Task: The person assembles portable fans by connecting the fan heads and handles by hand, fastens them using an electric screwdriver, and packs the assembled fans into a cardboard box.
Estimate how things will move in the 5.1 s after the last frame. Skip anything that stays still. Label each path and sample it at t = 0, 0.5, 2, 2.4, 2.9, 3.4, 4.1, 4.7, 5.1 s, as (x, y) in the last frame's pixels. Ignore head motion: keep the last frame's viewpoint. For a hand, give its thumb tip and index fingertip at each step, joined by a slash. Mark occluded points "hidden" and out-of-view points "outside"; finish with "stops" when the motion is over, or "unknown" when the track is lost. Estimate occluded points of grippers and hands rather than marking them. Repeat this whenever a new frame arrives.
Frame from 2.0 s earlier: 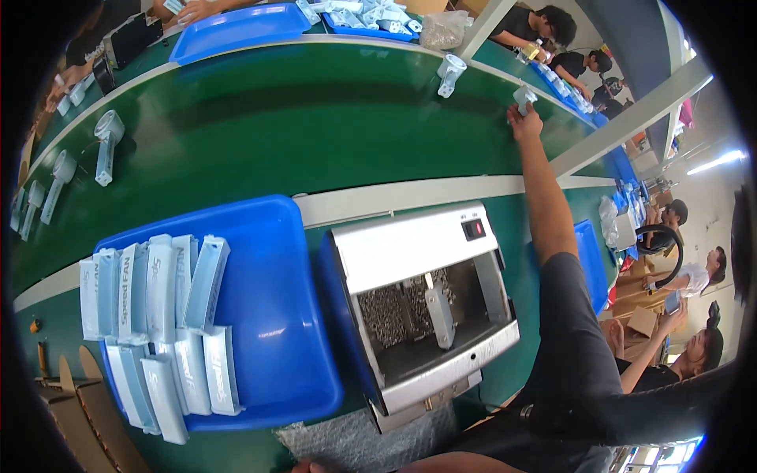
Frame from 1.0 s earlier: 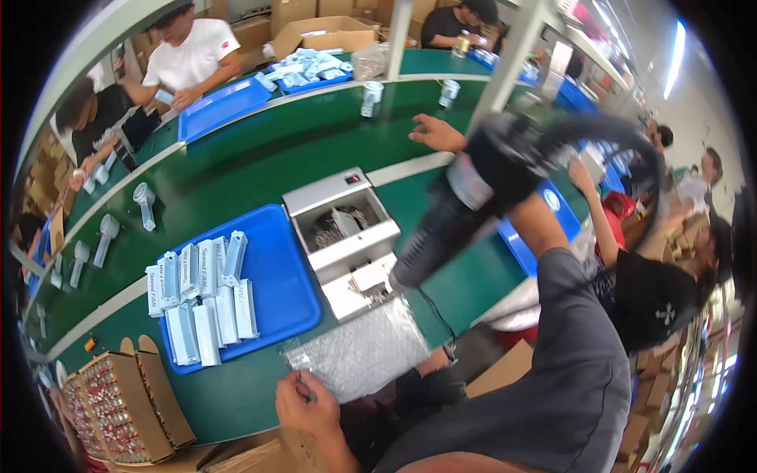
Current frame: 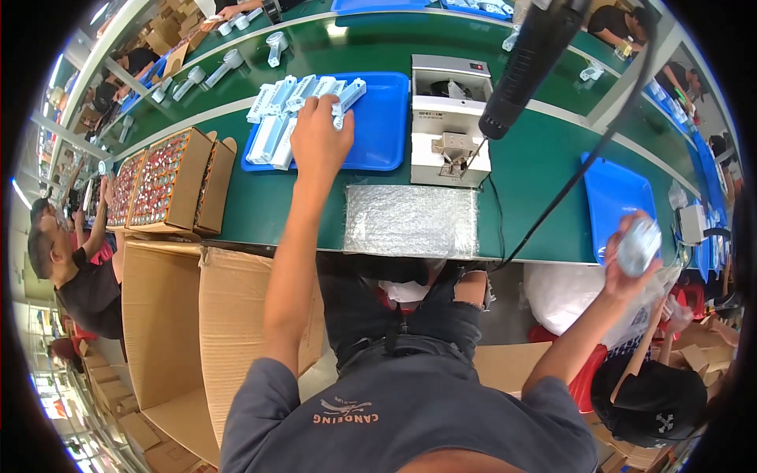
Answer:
round light blue fan head: (636, 246) (472, 299) (421, 230) (428, 238) (435, 237) stops
light blue fan handle: (349, 97) (337, 103) (365, 186) (365, 193) (383, 198) (390, 199) (377, 200) (382, 196) (387, 208)
left hand: (351, 114)/(337, 106) (331, 105)/(323, 109) (383, 179)/(364, 152) (398, 192)/(366, 161) (429, 219)/(405, 181) (445, 237)/(415, 188) (420, 235)/(416, 193) (422, 234)/(418, 195) (423, 235)/(423, 203)
right hand: (661, 267)/(637, 213) (479, 326)/(468, 266) (401, 251)/(434, 200) (403, 255)/(443, 208) (410, 249)/(451, 211) (408, 249)/(454, 216) (406, 249)/(453, 215) (410, 247)/(457, 216) (416, 251)/(456, 217)

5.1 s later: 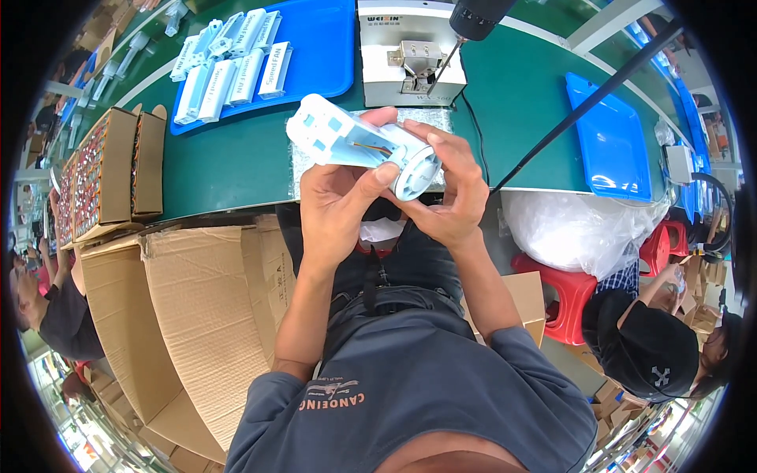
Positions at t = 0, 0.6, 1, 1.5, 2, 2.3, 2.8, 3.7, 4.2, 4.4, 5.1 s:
round light blue fan head: (410, 167) (408, 159) (403, 153) (366, 154) (367, 167) (394, 177) (373, 196) (519, 199) (637, 232) (630, 148) outside
light blue fan handle: (336, 136) (328, 142) (339, 112) (355, 121) (390, 136) (346, 114) (404, 116) (562, 163) (659, 172) (662, 126) outside
left hand: (389, 165)/(384, 124) (418, 178)/(387, 122) (415, 169)/(391, 116) (383, 162)/(357, 109) (389, 176)/(375, 124) (395, 180)/(375, 131) (374, 184)/(374, 139) (415, 144)/(408, 130) (373, 131)/(368, 113) (359, 129)/(356, 118) (370, 156)/(370, 152)
right hand: (382, 185)/(430, 137) (378, 181)/(431, 132) (379, 181)/(418, 127) (396, 181)/(385, 157) (383, 175)/(390, 161) (411, 160)/(415, 154) (441, 159)/(445, 122) (573, 147)/(556, 129) (683, 144)/(665, 141) (670, 100)/(652, 105) outside

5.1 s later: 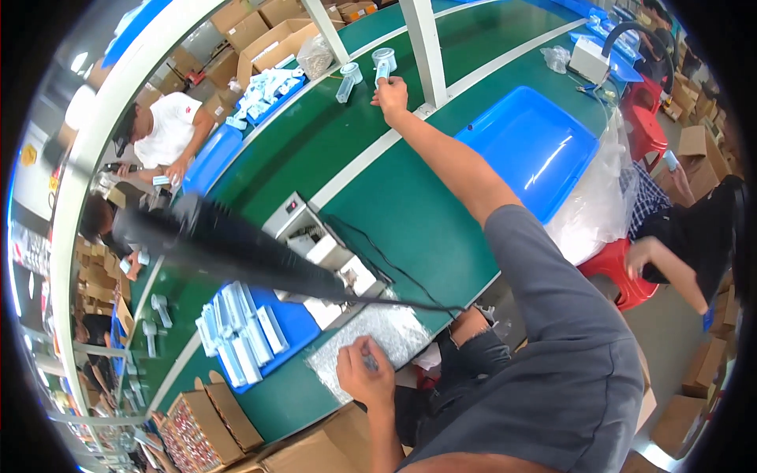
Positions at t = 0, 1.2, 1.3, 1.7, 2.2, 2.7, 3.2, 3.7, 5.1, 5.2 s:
light blue portable fan: (348, 82) (322, 83) (317, 87) (311, 101) (311, 101) (311, 101) (311, 101) (311, 101) hidden hidden
round light blue fan head: (384, 59) (396, 52) (396, 52) (388, 56) (397, 48) (381, 50) stops
light blue fan handle: (382, 77) (384, 67) (384, 67) (380, 69) (396, 60) (384, 66) stops
left hand: (370, 344)/(368, 342) (371, 357)/(369, 356) (373, 356)/(371, 354) (370, 357)/(368, 354) (373, 357)/(371, 355) (361, 348)/(358, 347) (347, 354)/(347, 351) (278, 436)/(276, 433) outside outside/(341, 472)
right hand: (378, 77)/(383, 79) (314, 109)/(330, 94) (310, 115)/(325, 97) (361, 77)/(370, 61) (384, 61)/(390, 61) (362, 119)/(366, 102) (493, 201)/(481, 171) (520, 187)/(510, 156) (329, 379)/(325, 375) (329, 379)/(324, 374)

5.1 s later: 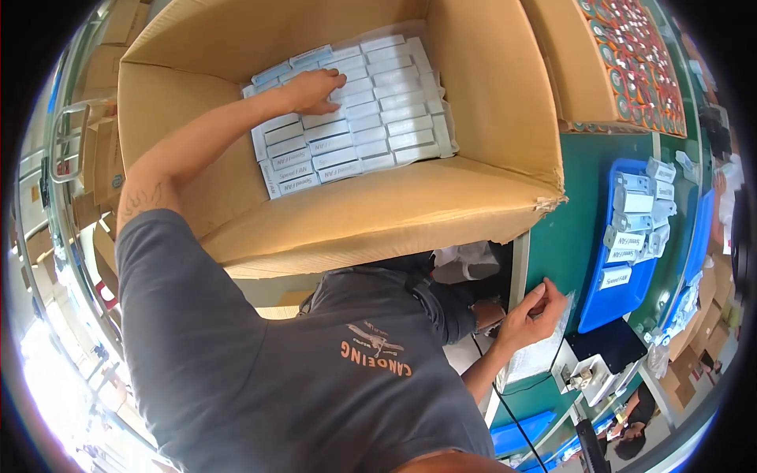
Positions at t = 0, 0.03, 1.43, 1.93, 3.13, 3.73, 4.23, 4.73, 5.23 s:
bunch of light blue fan handles: (328, 128) (328, 128) (328, 128) (326, 122) (328, 85) (662, 304) (642, 283) (634, 288) (634, 288)
left hand: (329, 106)/(338, 85) (333, 113)/(342, 89) (344, 173)/(350, 124) (332, 160)/(346, 113) (335, 97)/(337, 83) (660, 295)/(657, 256) (639, 284)/(636, 267) (652, 252)/(672, 235) (444, 92)/(413, 93)
right hand: (543, 284)/(548, 278) (544, 284)/(549, 278) (542, 287)/(545, 281) (540, 288)/(544, 281) (540, 290)/(543, 284) (529, 279)/(535, 280) (529, 276)/(532, 276) (526, 274)/(529, 273) (536, 285)/(537, 279)

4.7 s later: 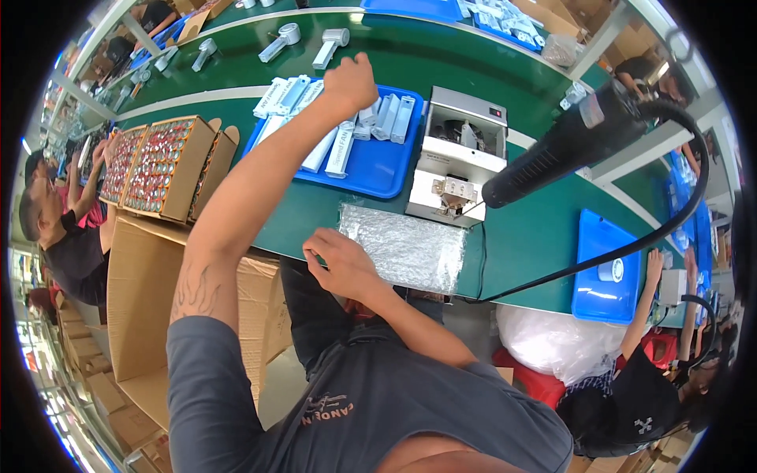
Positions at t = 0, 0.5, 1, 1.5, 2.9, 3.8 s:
bunch of light blue fan handles: (204, 348) (204, 348) (204, 348) (212, 351) (348, 98) (355, 104)
left hand: (370, 88)/(355, 64) (155, 290)/(170, 294) (246, 370)/(223, 342) (251, 372)/(225, 343) (362, 108)/(355, 63) (372, 80)/(329, 48)
right hand: (310, 255)/(311, 252) (329, 245)/(325, 243) (341, 243)/(340, 242) (342, 244)/(343, 242) (311, 259)/(311, 254) (306, 260)/(308, 256)

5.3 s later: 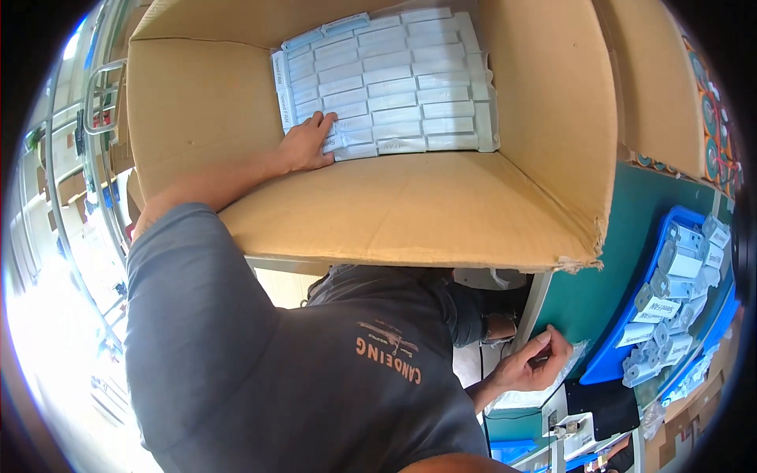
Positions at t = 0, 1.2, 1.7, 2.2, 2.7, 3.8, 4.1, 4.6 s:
bunch of light blue fan handles: (306, 142) (273, 67) (205, 26) (615, 346) (617, 337) (617, 337) (617, 337) hidden
left hand: (329, 156)/(336, 118) (290, 63)/(285, 64) (214, 68)/outside (611, 391)/(621, 337) (580, 369)/(626, 369) (610, 250)/(620, 264) (583, 276)/(590, 285) (300, 142)/(307, 134)
right hand: (549, 333)/(551, 328) (524, 320)/(534, 318) (532, 321)/(539, 323) (539, 322)/(542, 321) (531, 307)/(539, 301) (539, 291)/(541, 300) (530, 285)/(533, 298) (556, 321)/(557, 316)

